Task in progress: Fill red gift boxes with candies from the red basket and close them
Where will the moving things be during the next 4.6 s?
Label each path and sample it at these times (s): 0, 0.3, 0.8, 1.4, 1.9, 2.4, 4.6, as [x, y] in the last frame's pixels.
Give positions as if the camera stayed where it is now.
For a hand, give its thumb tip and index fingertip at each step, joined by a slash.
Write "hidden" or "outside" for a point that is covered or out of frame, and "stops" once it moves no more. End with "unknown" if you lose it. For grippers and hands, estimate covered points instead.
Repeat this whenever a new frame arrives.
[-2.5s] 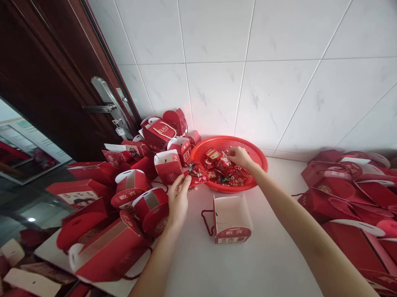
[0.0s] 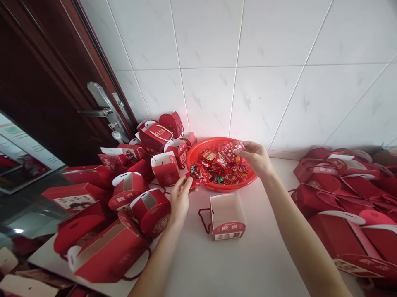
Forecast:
red polka-dot candy packet: [233, 153] [233, 156] [232, 184] [226, 192] [224, 209] [220, 212] hidden
handful of wrapped candies: [198, 175] [201, 176] [206, 179] [208, 182] [206, 180] [205, 181] [210, 185]
left hand: [194, 177]/[193, 177] [197, 178]/[197, 177] [199, 182]/[202, 182] [204, 185]/[202, 185] [198, 183]/[198, 184] [197, 183]/[197, 186] [201, 186]/[201, 187]
right hand: [234, 151]/[237, 147] [236, 154]/[242, 152] [228, 173]/[224, 166] [228, 187]/[221, 179] [232, 204]/[216, 209] [228, 210]/[222, 217] [233, 193]/[227, 197]

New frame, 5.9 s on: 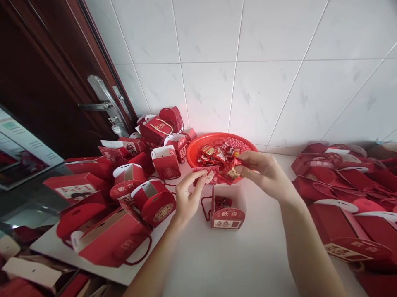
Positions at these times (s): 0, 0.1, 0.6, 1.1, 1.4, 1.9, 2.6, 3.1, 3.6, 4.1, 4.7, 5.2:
red gift box with cord handle: [228, 208] [228, 208] [228, 208] [227, 210] [230, 214] [233, 208] [235, 210] [235, 211] [235, 214] [238, 213] stops
red candy packet with gold label: [231, 172] [232, 187] hidden hidden hidden hidden hidden hidden hidden hidden hidden hidden
red candy packet with cream heart: [209, 176] [210, 175] [213, 176] [237, 172] [237, 192] [239, 189] hidden hidden hidden hidden hidden hidden
left hand: [205, 177]/[207, 173] [205, 177]/[209, 173] [208, 180]/[207, 171] [216, 193]/[218, 181] [211, 194]/[218, 184] [214, 190]/[220, 189] [215, 188]/[218, 189] [216, 193]/[220, 193] [217, 196]/[222, 196] [217, 196]/[221, 196] [217, 196]/[222, 197] [218, 197]/[222, 199]
right hand: [234, 169]/[232, 169] [234, 180]/[228, 180] [228, 173]/[230, 173] [243, 163]/[245, 169] [242, 181]/[244, 188] [245, 179]/[242, 183] [236, 194]/[230, 202] [232, 205]/[235, 213] [237, 210]/[226, 210] [240, 207]/[223, 207] [233, 206]/[226, 210] [233, 201]/[225, 207]

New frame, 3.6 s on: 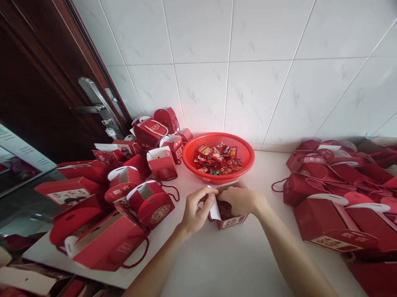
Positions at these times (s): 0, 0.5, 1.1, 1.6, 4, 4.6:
left hand: [213, 195]/[218, 195] [213, 196]/[217, 195] [213, 195]/[218, 196] [213, 196]/[218, 198] [206, 199]/[214, 203] [208, 196]/[219, 189]
right hand: [233, 208]/[222, 208] [236, 205]/[220, 206] [229, 204]/[223, 208] [229, 199]/[221, 206] [244, 217]/[230, 209] [236, 229]/[227, 183]

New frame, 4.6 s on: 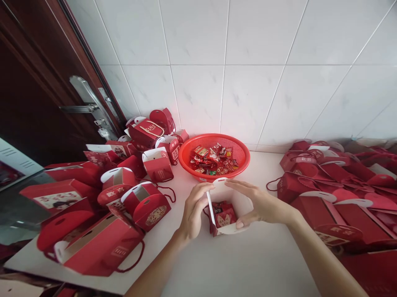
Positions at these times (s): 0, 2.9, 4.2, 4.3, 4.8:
left hand: [205, 196]/[216, 189] [220, 198]/[214, 184] [222, 207]/[220, 196] [223, 207]/[219, 193] [222, 208]/[220, 191]
right hand: [233, 228]/[224, 183] [233, 213]/[233, 220] [230, 192]/[229, 201] [232, 198]/[229, 202] [227, 218]/[218, 190]

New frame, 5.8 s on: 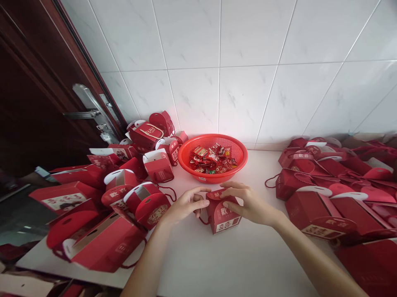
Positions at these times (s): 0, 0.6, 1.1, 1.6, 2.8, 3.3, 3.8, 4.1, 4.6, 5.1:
red gift box with cord handle: [224, 213] [225, 212] [225, 213] [227, 211] [235, 207] stops
left hand: [210, 201]/[212, 192] [212, 200]/[214, 191] [212, 200]/[213, 191] [209, 196]/[210, 190] [220, 199]/[219, 197] [218, 192]/[216, 195] [217, 192]/[216, 198] [228, 208]/[220, 186] [235, 221]/[226, 187] [234, 219]/[225, 186]
right hand: [225, 203]/[216, 198] [227, 200]/[226, 203] [227, 204]/[228, 207] [229, 205]/[230, 203] [239, 197]/[239, 201] [238, 198]/[238, 200] [238, 198]/[237, 200] [239, 198]/[239, 200] [240, 196]/[237, 196] [241, 193]/[238, 196]

